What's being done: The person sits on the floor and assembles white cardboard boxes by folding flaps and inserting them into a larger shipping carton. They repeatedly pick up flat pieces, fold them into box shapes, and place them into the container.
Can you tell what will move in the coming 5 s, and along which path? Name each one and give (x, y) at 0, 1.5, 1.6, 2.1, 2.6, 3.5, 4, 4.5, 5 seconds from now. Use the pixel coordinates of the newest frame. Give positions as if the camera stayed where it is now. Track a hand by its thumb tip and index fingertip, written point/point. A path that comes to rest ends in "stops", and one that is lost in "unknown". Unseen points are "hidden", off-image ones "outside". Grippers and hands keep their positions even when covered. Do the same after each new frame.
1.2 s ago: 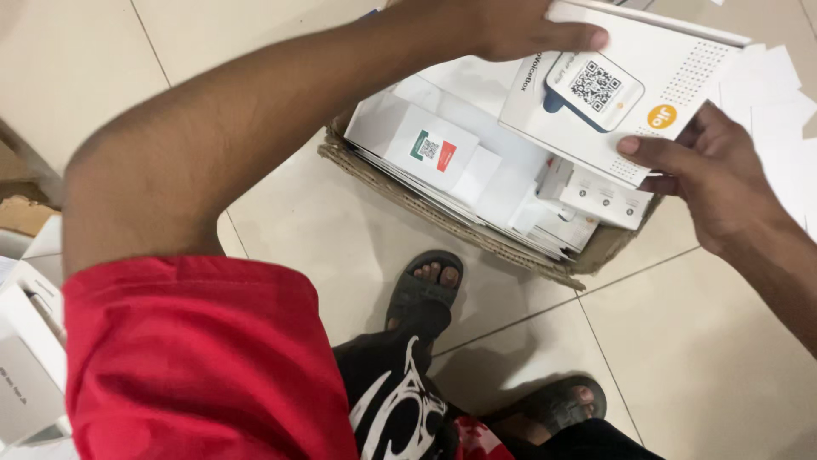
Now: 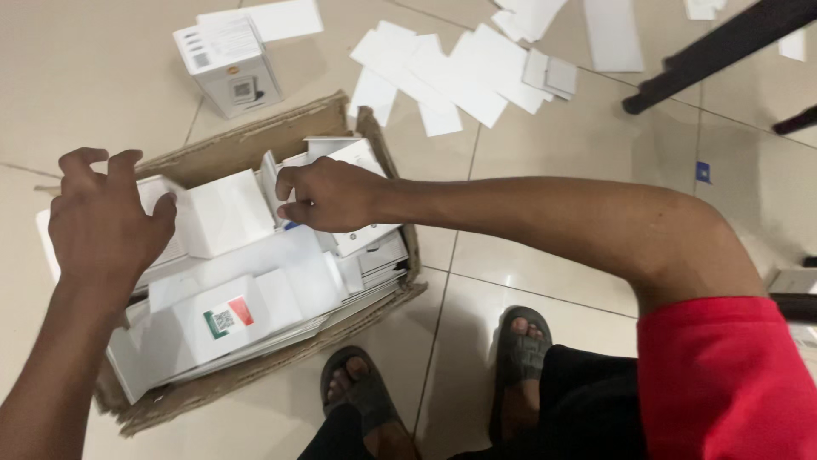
white Jio product box: (128, 230) (285, 245) stops
stack of white cardboard strips: (440, 79) (486, 67) (478, 73) (484, 137) (507, 193) (523, 194) (533, 188) (559, 162) (586, 172)
small folded white card: (550, 74) (554, 52) (536, 54) (513, 120) (531, 191) (560, 241) (566, 243) (622, 167) (640, 171)
single white cardboard strip: hidden (458, 22) (457, 26) (446, 77) (453, 120) (516, 87) stops
left hand: (171, 202)/(135, 159) (491, 89)/(445, 64) (491, 93)/(445, 70) (516, 162)/(474, 147) (508, 214)/(464, 209) (513, 205)/(487, 198) (528, 192)/(514, 188) (507, 182)/(469, 164) (558, 184)/(542, 171)
right hand: (288, 213)/(294, 199) (541, 58)/(565, 42) (524, 61)/(547, 42) (516, 128)/(530, 102) (545, 172)/(559, 168) (533, 195)/(536, 176) (535, 191)/(528, 180) (574, 163)/(564, 152) (591, 172)/(590, 163)

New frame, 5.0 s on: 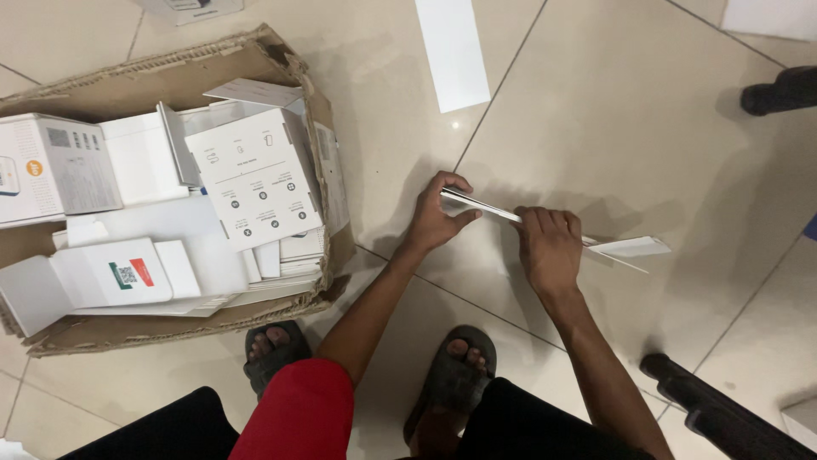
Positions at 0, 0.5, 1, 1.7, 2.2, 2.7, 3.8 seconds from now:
stack of white cardboard strips: (517, 218) (560, 218) (592, 232) (618, 249) (264, 182) (179, 292) (242, 59)
small folded white card: (629, 247) (677, 256) (677, 235) stops
left hand: (477, 212)/(464, 186) (521, 216)/(506, 196) (531, 228)/(529, 205) (505, 226)/(517, 177) (104, 199)/(107, 168) (47, 349)/(9, 308) (522, 8)/outside
right hand: (517, 223)/(523, 212) (582, 237)/(606, 227) (605, 245)/(678, 243) (654, 288)/(663, 284) (356, 304)/(351, 282) outside (669, 247)/(713, 226)

